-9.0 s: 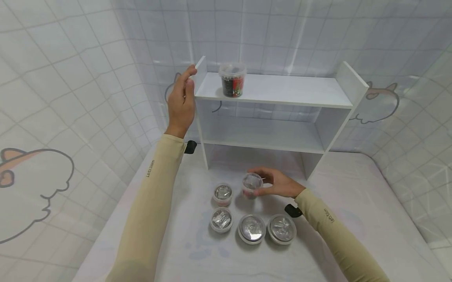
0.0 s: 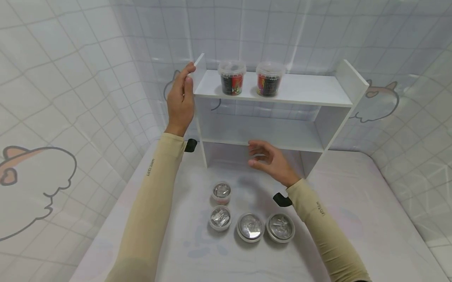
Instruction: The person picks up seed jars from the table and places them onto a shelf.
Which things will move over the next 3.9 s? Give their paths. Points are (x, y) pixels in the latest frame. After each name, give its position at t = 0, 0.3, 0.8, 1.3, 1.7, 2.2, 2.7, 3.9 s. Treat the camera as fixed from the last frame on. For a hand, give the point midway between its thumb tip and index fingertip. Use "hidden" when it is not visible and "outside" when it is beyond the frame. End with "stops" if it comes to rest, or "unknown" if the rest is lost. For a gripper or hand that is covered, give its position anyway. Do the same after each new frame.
right hand: (243, 153) (239, 158) (230, 165) (222, 177) (218, 182) (216, 188) (215, 191) (215, 192)

